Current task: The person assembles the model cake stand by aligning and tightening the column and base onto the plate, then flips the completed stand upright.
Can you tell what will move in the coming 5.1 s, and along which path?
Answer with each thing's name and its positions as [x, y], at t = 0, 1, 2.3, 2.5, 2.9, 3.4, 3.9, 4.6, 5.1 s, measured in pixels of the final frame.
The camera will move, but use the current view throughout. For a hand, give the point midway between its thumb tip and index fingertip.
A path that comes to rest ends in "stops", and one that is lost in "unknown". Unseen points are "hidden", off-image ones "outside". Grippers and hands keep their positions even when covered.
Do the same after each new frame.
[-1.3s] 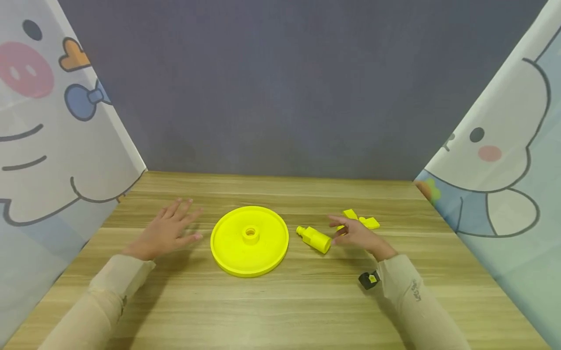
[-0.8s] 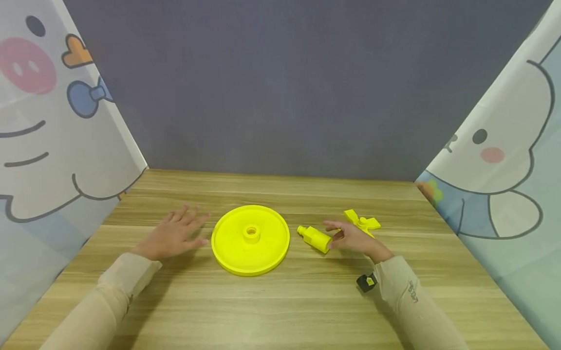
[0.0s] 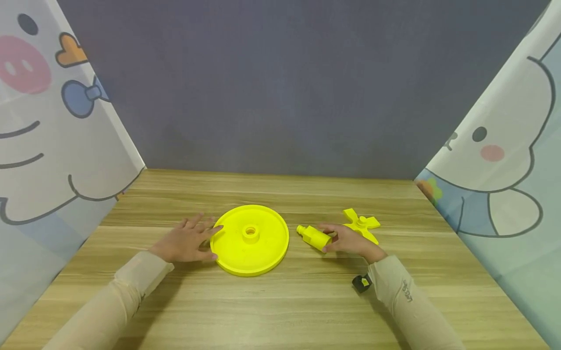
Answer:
yellow cylindrical column: [316, 238] [315, 237] [310, 229] [308, 225] [300, 221] [283, 220] [273, 219] [267, 215] [261, 217]
right hand: [319, 241] [317, 240] [317, 227] [315, 225] [306, 221] [289, 221] [276, 220] [270, 215] [260, 213]

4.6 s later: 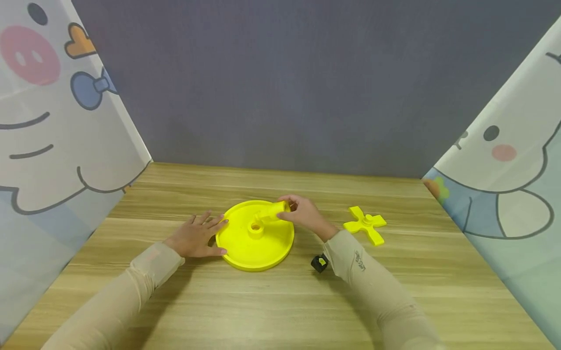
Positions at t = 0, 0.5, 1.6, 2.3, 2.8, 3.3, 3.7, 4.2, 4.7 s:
yellow cylindrical column: [273, 211] [267, 213] [259, 215] [255, 217] stops
right hand: [275, 211] [266, 209] [253, 209] [245, 212] [249, 210] stops

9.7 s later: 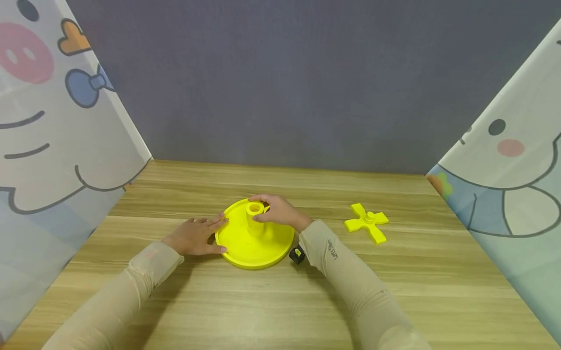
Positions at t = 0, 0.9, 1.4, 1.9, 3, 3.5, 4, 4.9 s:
yellow cross-shaped base: [367, 222] [367, 222] [367, 222] [367, 222] [367, 222] [366, 221] [359, 223] [349, 226]
right hand: [248, 211] [252, 211] [314, 203] [357, 213] [385, 238] [381, 239] [376, 238] [365, 238]

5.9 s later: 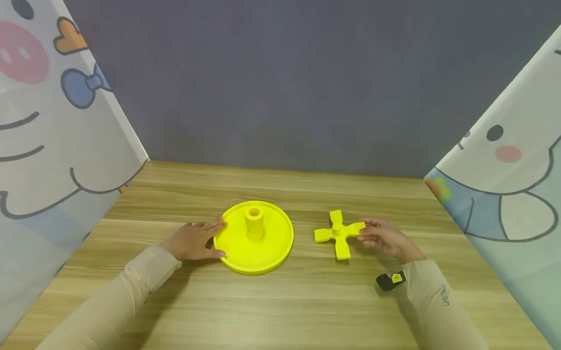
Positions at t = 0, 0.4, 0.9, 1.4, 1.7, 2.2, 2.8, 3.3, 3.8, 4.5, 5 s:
yellow cross-shaped base: [339, 232] [336, 229] [323, 213] [309, 210] [304, 206] [295, 200] [283, 195] [267, 193] [258, 198] [254, 204] [253, 206]
right hand: [361, 230] [361, 227] [347, 221] [332, 216] [327, 213] [317, 203] [304, 203] [286, 202] [276, 205] [272, 213] [271, 215]

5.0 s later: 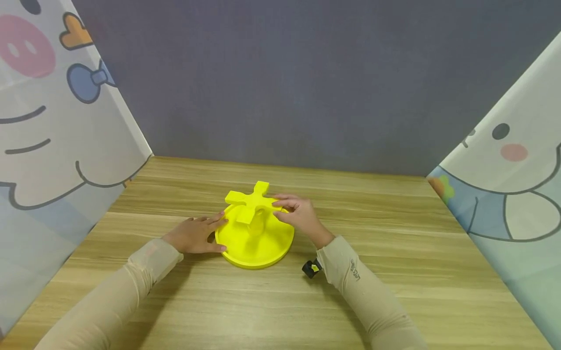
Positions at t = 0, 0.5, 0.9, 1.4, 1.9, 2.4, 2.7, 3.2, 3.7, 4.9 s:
right hand: [272, 211] [272, 215] [272, 216] [273, 207] [263, 187] [259, 195] [262, 200] [264, 210] stops

